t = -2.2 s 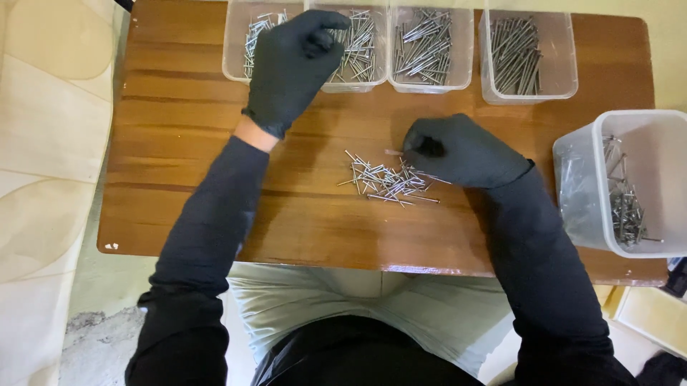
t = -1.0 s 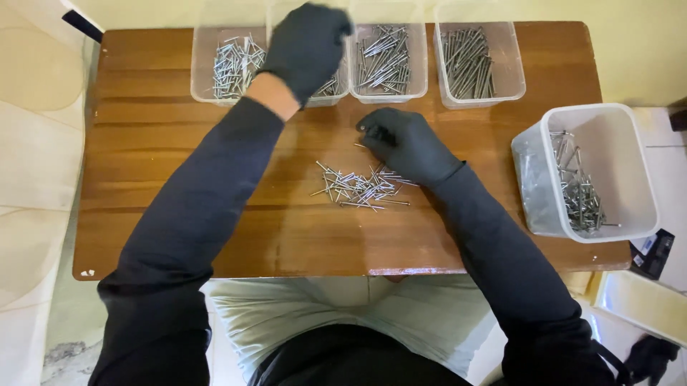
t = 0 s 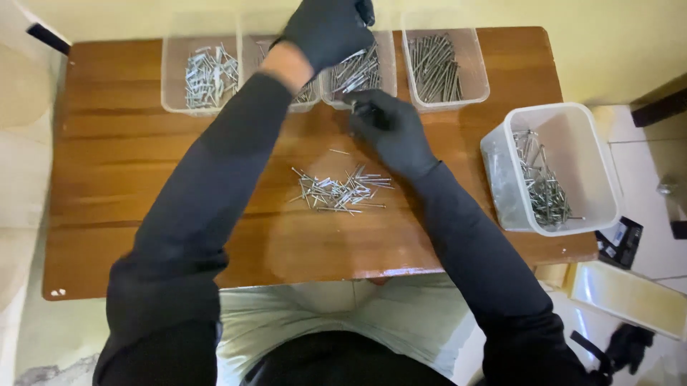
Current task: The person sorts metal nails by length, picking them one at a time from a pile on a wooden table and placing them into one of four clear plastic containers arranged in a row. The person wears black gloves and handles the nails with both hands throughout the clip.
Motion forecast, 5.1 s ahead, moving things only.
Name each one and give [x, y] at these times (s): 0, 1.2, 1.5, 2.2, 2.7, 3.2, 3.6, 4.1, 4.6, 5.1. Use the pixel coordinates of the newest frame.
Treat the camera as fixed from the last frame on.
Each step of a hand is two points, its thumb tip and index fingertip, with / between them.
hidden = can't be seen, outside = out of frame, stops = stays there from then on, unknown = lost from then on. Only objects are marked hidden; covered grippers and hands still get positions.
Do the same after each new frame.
small bunch of steel nails: [354, 106] hidden hidden [345, 113] [343, 112] [353, 106] [361, 101] [370, 95] [353, 106] [343, 127]
left hand: [366, 41]/[366, 20] [349, 53]/[354, 43] [348, 52]/[353, 43] [339, 110]/[336, 92] [338, 103]/[337, 88] [418, 42]/[422, 40] [446, 34]/[445, 34] [335, 113]/[342, 63] [375, 65]/[384, 10] [237, 34]/[243, 34]
right hand: [351, 123]/[346, 104] [339, 149]/[336, 142] [345, 142]/[340, 134] [351, 111]/[358, 93] [345, 119]/[352, 97] [342, 146]/[337, 132] [351, 152]/[351, 127] [368, 106]/[373, 88] [360, 116]/[358, 98] [349, 138]/[339, 119]

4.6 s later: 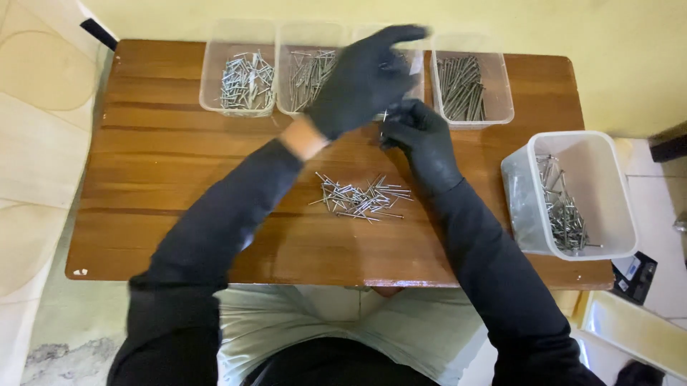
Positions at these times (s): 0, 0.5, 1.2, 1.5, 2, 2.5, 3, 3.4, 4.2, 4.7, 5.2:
small bunch of steel nails: [383, 119] [370, 137] [362, 140] [363, 132] [363, 134] [363, 140] [362, 145] [360, 145] [361, 144] [367, 130] [313, 78]
left hand: [410, 84]/[426, 35] [281, 42]/[286, 43] [235, 69]/[238, 67] [343, 127]/[340, 119] [294, 94]/[295, 89] [313, 73]/[314, 72] [319, 64]/[317, 62] [318, 64]/[326, 68] [329, 46]/[326, 47] [365, 127]/[365, 111] [323, 80]/[331, 70]
right hand: [388, 129]/[388, 112] [375, 149]/[367, 130] [366, 149]/[360, 131] [364, 142]/[367, 127] [365, 144]/[367, 127] [367, 151]/[363, 134] [365, 155]/[363, 138] [364, 155]/[361, 141] [365, 154]/[362, 139] [373, 137]/[377, 125] [359, 172]/[355, 159]

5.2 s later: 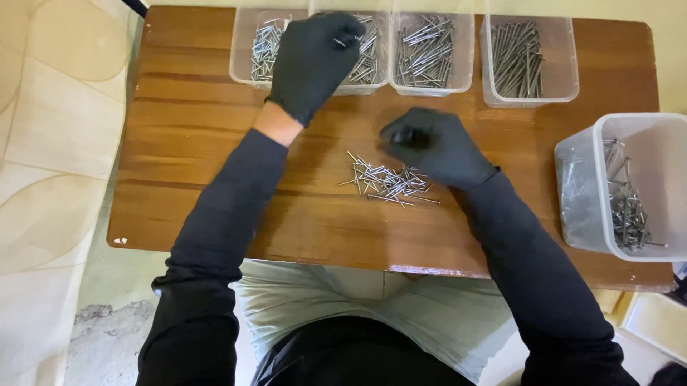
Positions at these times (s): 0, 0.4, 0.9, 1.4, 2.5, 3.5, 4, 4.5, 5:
steel nail: hidden [349, 82] [357, 120] [381, 126] [373, 112] [362, 27] hidden hidden hidden
small bunch of steel nails: hidden hidden hidden hidden [382, 152] [393, 132] [394, 131] [456, 83] [467, 74]
left hand: [352, 44]/[362, 32] [362, 87]/[370, 76] [368, 132]/[378, 117] [380, 137]/[385, 121] [374, 122]/[374, 98] [375, 33]/[378, 22] [417, 35]/[416, 37] [416, 29]/[416, 30] [417, 53]/[422, 46]
right hand: [388, 150]/[385, 136] [374, 170]/[375, 166] [377, 167]/[383, 155] [390, 135]/[399, 124] [389, 153]/[392, 140] [398, 133]/[394, 118] [399, 135]/[397, 121] [457, 89]/[462, 76] [469, 82]/[476, 68]

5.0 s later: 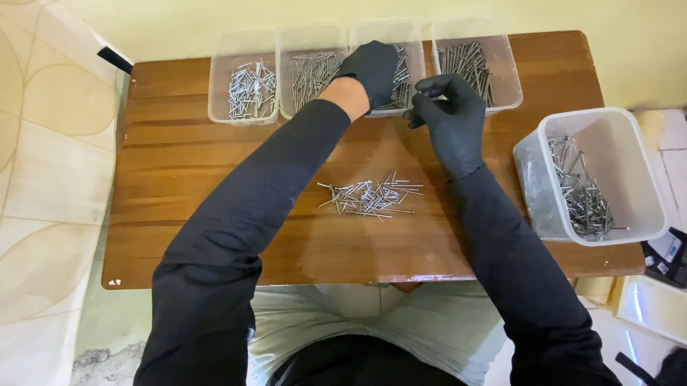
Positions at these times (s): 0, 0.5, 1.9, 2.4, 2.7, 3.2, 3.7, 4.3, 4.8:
small bunch of steel nails: [414, 96] [397, 106] [379, 134] [384, 120] [377, 130] [365, 144] [362, 146] [361, 130] hidden
left hand: [376, 82]/[380, 76] [398, 108]/[403, 89] [478, 28]/[487, 3] [379, 131]/[384, 107] [445, 57]/[461, 34] [243, 84]/[246, 83] [248, 90]/[245, 93] [360, 140]/[358, 120] [323, 128]/[328, 112]
right hand: [418, 103]/[421, 91] [407, 109]/[413, 97] [386, 146]/[382, 131] [395, 122]/[397, 109] [376, 144]/[376, 132] [368, 148]/[365, 136] [365, 150]/[361, 138] [366, 133]/[371, 124] [360, 177]/[351, 164]

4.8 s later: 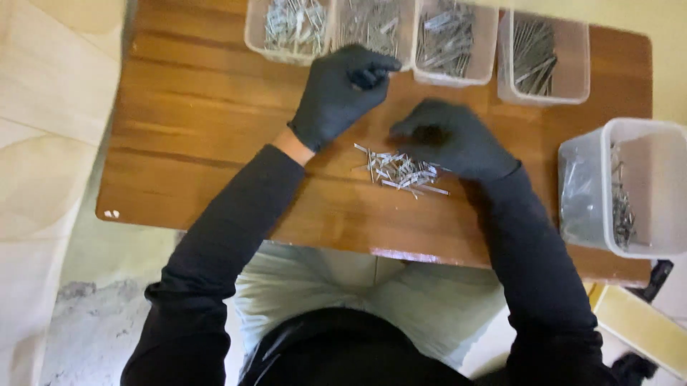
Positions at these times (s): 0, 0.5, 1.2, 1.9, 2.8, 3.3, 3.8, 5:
thin silver nail: hidden hidden [405, 97] [319, 46] hidden hidden hidden hidden
thin steel nail: hidden hidden hidden hidden hidden [403, 100] [408, 97] [419, 90]
left hand: [380, 89]/[393, 71] [396, 107]/[408, 88] [404, 95]/[403, 81] [342, 47]/[350, 23] [382, 80]/[387, 64] [402, 101]/[401, 80] [392, 85]/[395, 69] [380, 24]/[392, 9]
right hand: [404, 150]/[397, 134] [387, 153]/[385, 148] [408, 102]/[413, 91] [393, 136]/[397, 128] [375, 157]/[374, 155] [406, 114]/[405, 110] [408, 112]/[410, 108] [422, 106]/[422, 99]

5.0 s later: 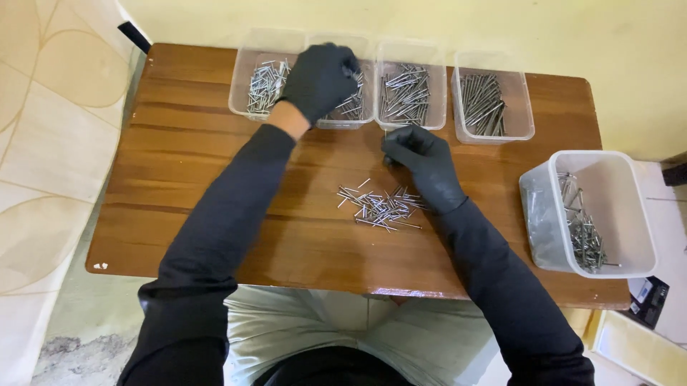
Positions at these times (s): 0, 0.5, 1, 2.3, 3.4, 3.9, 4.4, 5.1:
thin steel nail: [385, 135] [391, 125] [350, 83] hidden hidden hidden hidden hidden
few silver nails: hidden hidden hidden [382, 143] [376, 159] [391, 143] [388, 134] [408, 126]
left hand: [348, 84]/[357, 72] [391, 130]/[388, 114] [349, 91]/[352, 80] [378, 152]/[379, 126] [397, 85]/[417, 81] [408, 92]/[419, 90] [387, 139]/[399, 117] [404, 121]/[410, 107]
right hand: [389, 149]/[389, 143] [393, 144]/[398, 134] [370, 186]/[368, 182] [386, 150]/[396, 133] [382, 159]/[379, 151] [399, 146]/[394, 136] [392, 146]/[398, 132] [413, 133]/[419, 122]

